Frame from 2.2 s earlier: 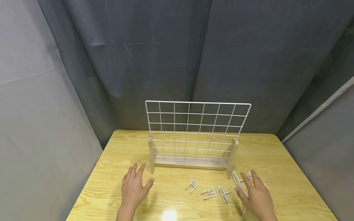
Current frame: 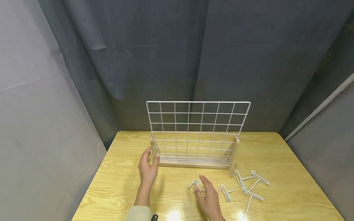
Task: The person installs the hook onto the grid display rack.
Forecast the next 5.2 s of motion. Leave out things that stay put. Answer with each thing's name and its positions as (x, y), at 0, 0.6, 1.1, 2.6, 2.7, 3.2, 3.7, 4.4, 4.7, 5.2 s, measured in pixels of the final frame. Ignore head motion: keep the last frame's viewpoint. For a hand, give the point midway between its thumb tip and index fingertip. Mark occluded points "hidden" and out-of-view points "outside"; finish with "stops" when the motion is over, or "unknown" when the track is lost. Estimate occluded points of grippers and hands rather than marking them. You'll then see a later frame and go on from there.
small white wire hook: (195, 184) (195, 184) (194, 183) (183, 184) (183, 184) (182, 187) (181, 187) (181, 186) (182, 179) (181, 166)
left hand: (161, 150) (158, 141) (159, 136) stops
right hand: (202, 180) (200, 179) (201, 177) (194, 183) (194, 185) (192, 188) (190, 186) (191, 186) (190, 181) (187, 171)

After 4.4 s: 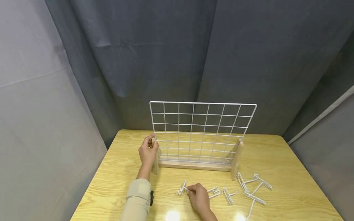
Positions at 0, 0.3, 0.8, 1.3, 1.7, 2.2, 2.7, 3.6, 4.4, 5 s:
small white wire hook: (183, 188) (184, 181) (183, 168) (178, 151) (175, 142) (171, 135) (164, 136) (162, 139) (162, 135) (162, 139)
right hand: (192, 188) (192, 183) (189, 172) (184, 155) (180, 145) (175, 139) (169, 140) (168, 140) (169, 138) (168, 142)

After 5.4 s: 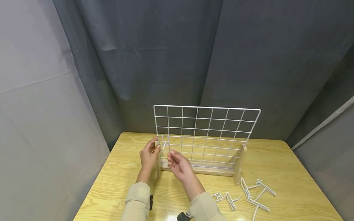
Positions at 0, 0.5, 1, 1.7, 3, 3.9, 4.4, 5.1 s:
small white wire hook: (217, 197) (217, 197) (217, 197) (217, 197) (212, 198) (208, 195) stops
right hand: (177, 150) (189, 159) (207, 165) (222, 180) (220, 192) (220, 198) (219, 201) (218, 200)

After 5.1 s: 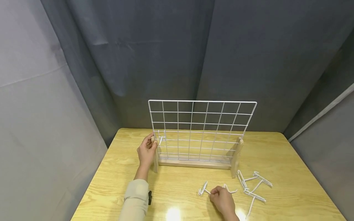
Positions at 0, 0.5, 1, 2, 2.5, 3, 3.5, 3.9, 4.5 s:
small white wire hook: (204, 190) (205, 188) (205, 188) (205, 183) (203, 175) (196, 163) (187, 157) (181, 153) (174, 139)
right hand: (215, 193) (216, 189) (212, 187) (211, 184) (208, 177) (202, 167) (193, 160) (186, 155) (178, 141)

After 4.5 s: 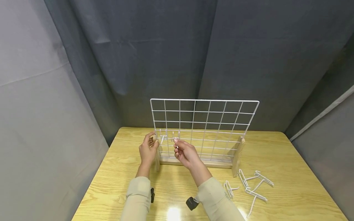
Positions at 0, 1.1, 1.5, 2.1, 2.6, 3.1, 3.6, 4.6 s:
right hand: (180, 140) (178, 136) (178, 137) (181, 145) (194, 159) (211, 163) (227, 170) (241, 181)

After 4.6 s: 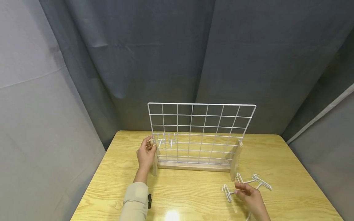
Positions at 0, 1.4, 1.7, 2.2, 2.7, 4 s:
small white wire hook: (228, 193) (228, 194) (225, 194) (225, 195) (226, 195) (210, 183)
right hand: (239, 185) (239, 189) (236, 192) (235, 192) (232, 196) (216, 185)

